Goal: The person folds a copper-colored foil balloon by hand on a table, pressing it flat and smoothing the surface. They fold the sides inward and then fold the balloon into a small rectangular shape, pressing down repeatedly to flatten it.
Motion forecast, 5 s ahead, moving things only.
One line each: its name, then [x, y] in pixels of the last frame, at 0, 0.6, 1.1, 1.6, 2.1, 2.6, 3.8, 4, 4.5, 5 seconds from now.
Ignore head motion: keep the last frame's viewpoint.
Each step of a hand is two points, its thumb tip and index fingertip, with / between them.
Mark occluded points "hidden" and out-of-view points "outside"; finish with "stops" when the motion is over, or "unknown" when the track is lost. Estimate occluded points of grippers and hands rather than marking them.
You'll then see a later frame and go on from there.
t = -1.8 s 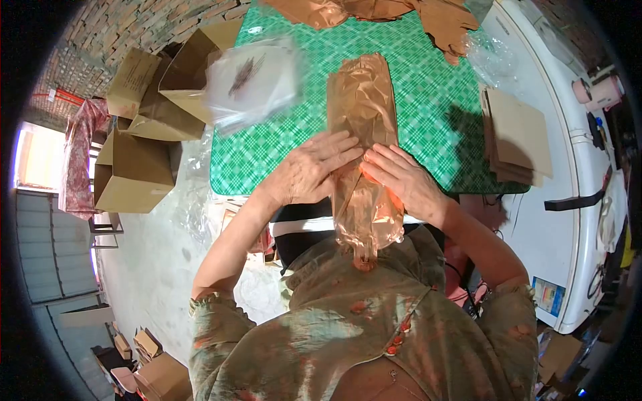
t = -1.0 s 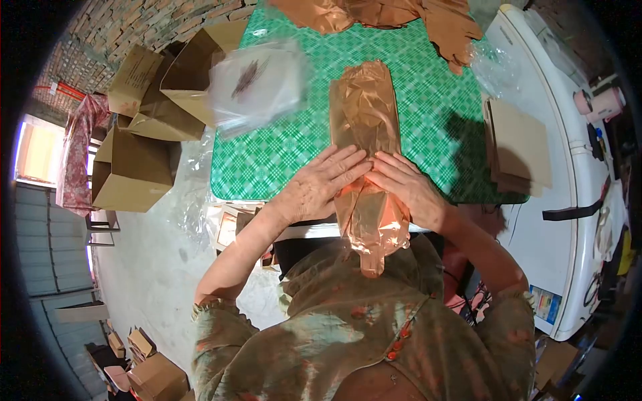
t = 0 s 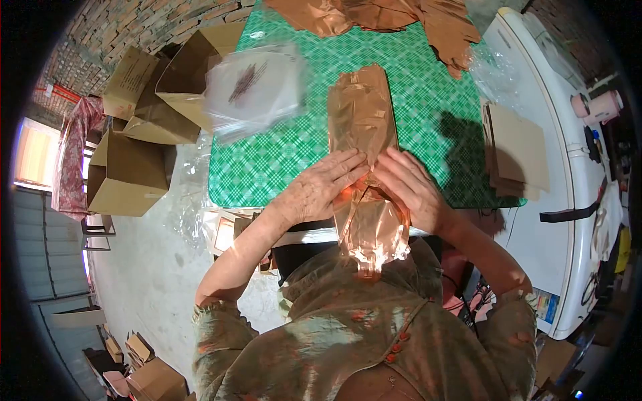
copper foil balloon: [367, 170] [367, 168] [365, 164] [362, 161] [364, 165] [365, 164] [367, 126] [365, 122] [361, 118] [358, 113]
left hand: [347, 196]/[366, 165] [353, 197]/[377, 167] [353, 198]/[377, 172] [351, 199]/[377, 175] [354, 199]/[376, 175] [356, 207]/[376, 174] [347, 144]/[341, 114] [341, 144]/[331, 111] [331, 155]/[314, 118] [334, 166]/[326, 156]
right hand: [388, 198]/[379, 171] [398, 196]/[386, 171] [408, 194]/[390, 171] [395, 118]/[385, 107] [413, 130]/[397, 116] [398, 198]/[389, 178] [379, 146]/[377, 148] [379, 140]/[379, 150] [381, 137]/[381, 143] [380, 126]/[385, 131]

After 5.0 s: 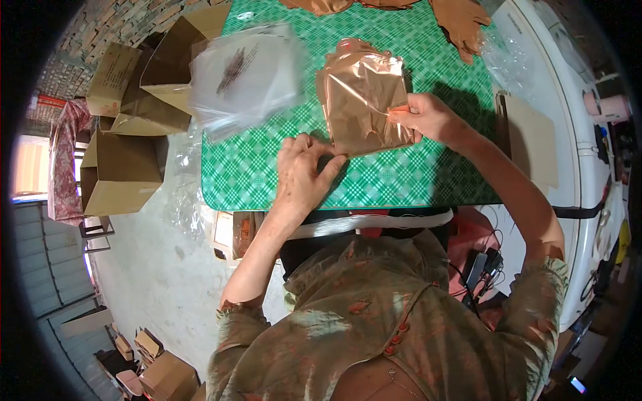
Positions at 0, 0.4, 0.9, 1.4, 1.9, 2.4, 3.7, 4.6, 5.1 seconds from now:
copper foil balloon: [365, 102] [359, 97] [355, 96] [352, 100] [359, 101] [360, 99] [359, 118] stops
left hand: [340, 162]/[330, 151] [342, 164]/[333, 150] [341, 153]/[331, 151] [333, 147]/[326, 149] [333, 143]/[325, 145] [336, 149]/[326, 144] [339, 177]/[329, 171] [334, 179]/[329, 174] [334, 176]/[329, 172]
right hand: [389, 117]/[393, 121] [387, 107]/[398, 109] [381, 104]/[388, 106] [372, 107]/[380, 108] [378, 110]/[379, 114] [378, 109]/[380, 112] [405, 159]/[407, 158] [404, 154]/[413, 156] [401, 151]/[404, 142]

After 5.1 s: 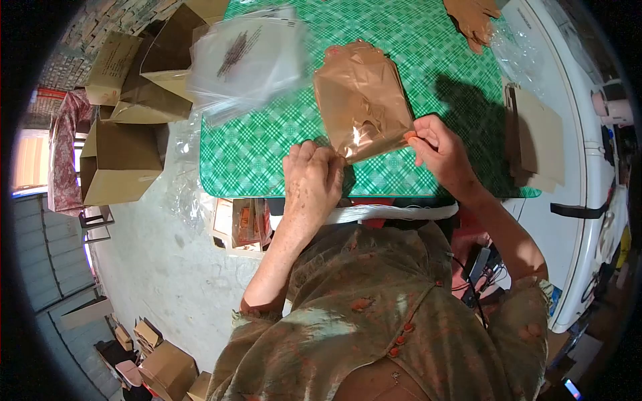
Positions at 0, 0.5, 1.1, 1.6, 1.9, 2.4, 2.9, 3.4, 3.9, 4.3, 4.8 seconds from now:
copper foil balloon: [362, 103] [363, 100] [373, 96] [378, 96] [381, 90] [380, 87] [386, 89] [388, 88] [383, 87] stops
left hand: [338, 162]/[333, 158] [338, 154]/[333, 152] [336, 137]/[326, 139] [341, 130]/[327, 128] [388, 141]/[396, 100] [394, 145]/[400, 107] [391, 138]/[397, 97] [392, 118]/[400, 81] unknown
right hand: [409, 138]/[412, 129] [409, 137]/[411, 129] [410, 139]/[414, 128] [411, 140]/[414, 132] [410, 138]/[413, 132] [413, 138]/[413, 133] [423, 123]/[418, 104] [417, 124]/[416, 100] [411, 123]/[404, 98] [402, 125]/[391, 104] [403, 124]/[393, 110]

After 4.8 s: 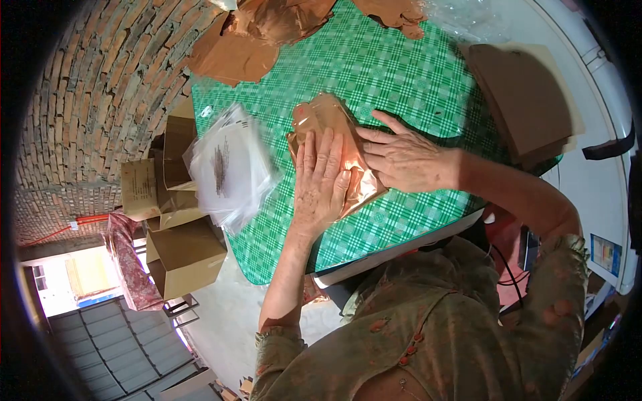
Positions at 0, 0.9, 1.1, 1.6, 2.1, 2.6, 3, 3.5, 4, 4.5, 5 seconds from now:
left hand: [348, 171]/[339, 134] [350, 171]/[339, 135] [352, 171]/[344, 135] [353, 169]/[343, 133] [355, 173]/[337, 134] [357, 175]/[341, 135] [359, 176]/[346, 137] [358, 175]/[342, 137] [345, 167]/[336, 139] [359, 168]/[352, 136] [356, 168]/[346, 132]
right hand: [373, 173]/[361, 162] [379, 162]/[367, 155] [380, 163]/[367, 154] [355, 136]/[361, 130] [336, 122]/[345, 103] [332, 119]/[333, 109] [331, 115]/[328, 109] [331, 113]/[331, 107] [333, 111]/[334, 106] [334, 109]/[334, 103] [389, 148]/[373, 136]

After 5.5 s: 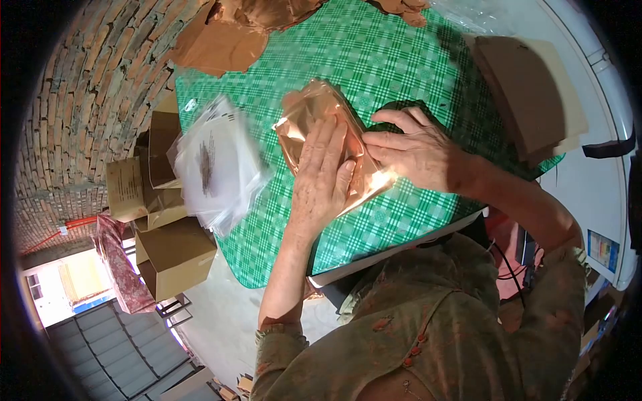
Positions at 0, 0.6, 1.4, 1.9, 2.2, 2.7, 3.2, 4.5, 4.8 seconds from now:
copper foil balloon: [332, 147] [330, 146] [329, 147] [322, 152] [324, 154] [311, 160] [323, 153] [325, 148] [316, 148]
right hand: [389, 163]/[374, 151] [390, 169]/[374, 157] [402, 198]/[392, 180] [383, 227]/[370, 179] [396, 244]/[380, 196] [324, 179]/[308, 127] [319, 125]/[315, 97] [326, 114]/[330, 108] [318, 100]/[310, 101]

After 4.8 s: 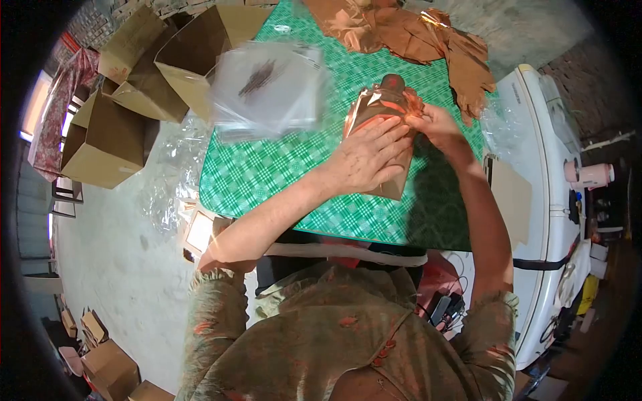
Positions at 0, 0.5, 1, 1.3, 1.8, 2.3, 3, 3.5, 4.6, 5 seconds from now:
copper foil balloon: [381, 138] [396, 162] [391, 190] [390, 190] stops
left hand: [399, 170]/[409, 139] [340, 198]/[355, 181] [353, 161]/[378, 141] [367, 161]/[390, 145] [371, 159]/[387, 144] [369, 158]/[386, 141] [370, 163]/[380, 144] [364, 130]/[366, 120] [375, 128]/[361, 136] [372, 130]/[360, 139]
right hand: [409, 115]/[398, 111] [430, 183]/[430, 170] [424, 216]/[417, 206] [425, 214]/[417, 204] [420, 193]/[427, 167] [408, 192]/[418, 160] stops

